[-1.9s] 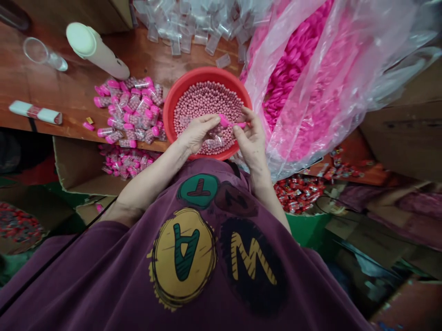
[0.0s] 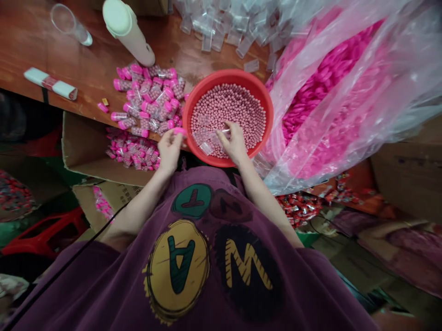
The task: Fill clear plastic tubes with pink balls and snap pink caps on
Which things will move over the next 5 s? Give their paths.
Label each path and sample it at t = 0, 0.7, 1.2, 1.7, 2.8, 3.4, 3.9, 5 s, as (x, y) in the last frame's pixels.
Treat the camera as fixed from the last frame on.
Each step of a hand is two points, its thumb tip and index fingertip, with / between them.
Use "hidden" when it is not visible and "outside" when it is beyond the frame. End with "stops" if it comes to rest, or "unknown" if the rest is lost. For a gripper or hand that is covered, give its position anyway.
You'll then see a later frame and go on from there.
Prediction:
clear plastic tube: (224, 133) (214, 123) (228, 124) (220, 113) (227, 120) (223, 132) (227, 132) (241, 123)
left hand: (183, 131)/(182, 132) (216, 129)/(221, 115) (223, 131)/(226, 128) (219, 114)/(221, 117) (227, 116)/(231, 119) (230, 129)/(226, 133) (232, 125)/(235, 128) (255, 123)/(249, 121)
right hand: (211, 132)/(217, 121) (220, 107)/(214, 123) (234, 107)/(221, 129) (233, 126)/(243, 115) (234, 119)/(227, 112) (228, 128)/(224, 124) (283, 119)/(280, 115) (253, 117)/(246, 114)

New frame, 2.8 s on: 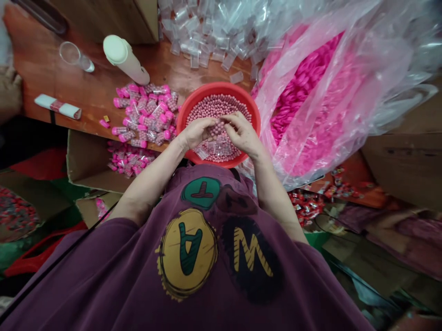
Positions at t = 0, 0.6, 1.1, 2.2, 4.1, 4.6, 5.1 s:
clear plastic tube: (217, 127) (216, 138) (218, 137) (229, 128) (233, 124) (198, 135) (190, 136)
pink cap: hidden hidden hidden (233, 120) (238, 117) (199, 127) (188, 127)
left hand: (217, 123)/(221, 125) (220, 135)/(217, 139) (222, 130)/(225, 133) (241, 127)/(236, 126) (243, 113)/(239, 125) (200, 122)/(202, 131) (184, 118)/(188, 133)
right hand: (223, 125)/(216, 120) (220, 134)/(216, 131) (271, 121)/(268, 118) (239, 122)/(233, 120) unknown

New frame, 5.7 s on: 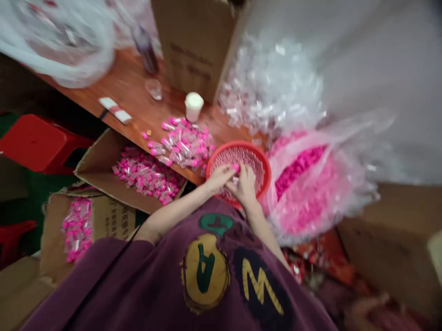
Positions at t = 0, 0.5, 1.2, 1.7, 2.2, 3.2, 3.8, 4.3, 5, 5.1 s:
clear plastic tube: (233, 175) (249, 184) (248, 185) (240, 190) hidden hidden hidden hidden hidden hidden
pink cap: (236, 168) (254, 181) (252, 181) (244, 186) hidden hidden hidden hidden hidden hidden
left hand: (240, 170)/(236, 173) (259, 182)/(255, 184) (252, 185)/(253, 185) (243, 187)/(248, 190) unknown
right hand: (225, 180)/(236, 165) (240, 186)/(249, 176) (240, 190)/(249, 175) (235, 191)/(240, 182) (231, 179)/(228, 174) (235, 185)/(232, 178) (245, 182)/(242, 174) (240, 170)/(237, 173) (240, 176)/(241, 168) (238, 176)/(238, 167)

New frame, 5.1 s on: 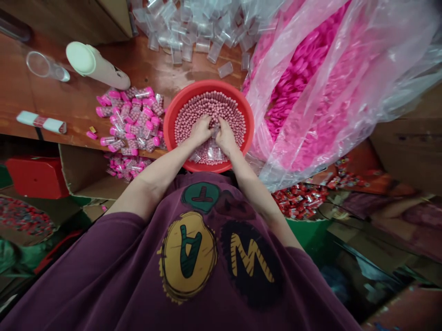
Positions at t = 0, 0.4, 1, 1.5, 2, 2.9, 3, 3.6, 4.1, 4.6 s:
clear plastic tube: (213, 125) (214, 130) (203, 129) (205, 133) (212, 140) (221, 143) (224, 145) (229, 147) (228, 142) (232, 145)
pink cap: hidden hidden hidden hidden hidden hidden hidden (235, 139) (234, 137) (245, 141)
left hand: (213, 129)/(216, 124) (211, 136)/(209, 124) (202, 134)/(205, 121) (199, 140)/(206, 126) (209, 138)/(206, 136) (224, 135)/(221, 132) (229, 135)/(225, 132) (239, 140)/(233, 135) (235, 136)/(231, 132) (235, 144)/(233, 138)
right hand: (217, 129)/(214, 117) (221, 127)/(214, 117) (210, 130)/(202, 121) (212, 130)/(208, 126) (221, 132)/(215, 130) (271, 112)/(273, 109) (268, 122)/(272, 119) (241, 143)/(234, 140) (239, 145)/(234, 135) (242, 146)/(242, 134)

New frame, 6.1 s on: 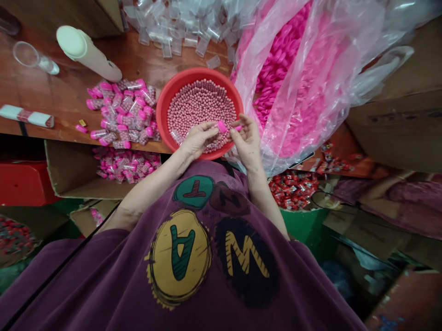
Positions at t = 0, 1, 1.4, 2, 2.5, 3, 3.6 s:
clear plastic tube: (215, 131) (211, 134) (176, 131) hidden hidden hidden hidden
pink cap: (222, 127) (216, 128) (181, 125) hidden hidden hidden hidden
clear plastic tube: hidden hidden (210, 132) (209, 129) (214, 131) (210, 139) (214, 112)
clear plastic tube: hidden hidden hidden (191, 109) (191, 109) (197, 113) (204, 115)
left hand: (224, 128)/(221, 124) (220, 129)/(216, 128) (180, 129)/(177, 125) (196, 131)/(202, 127) (187, 129)/(189, 125) (205, 129)/(210, 127) (204, 123)/(212, 114)
right hand: (228, 128)/(230, 114) (205, 141)/(212, 129) (206, 138)/(207, 122) (206, 134)/(205, 124) (206, 135)/(209, 127) (213, 143)/(209, 139) (217, 115)/(209, 107)

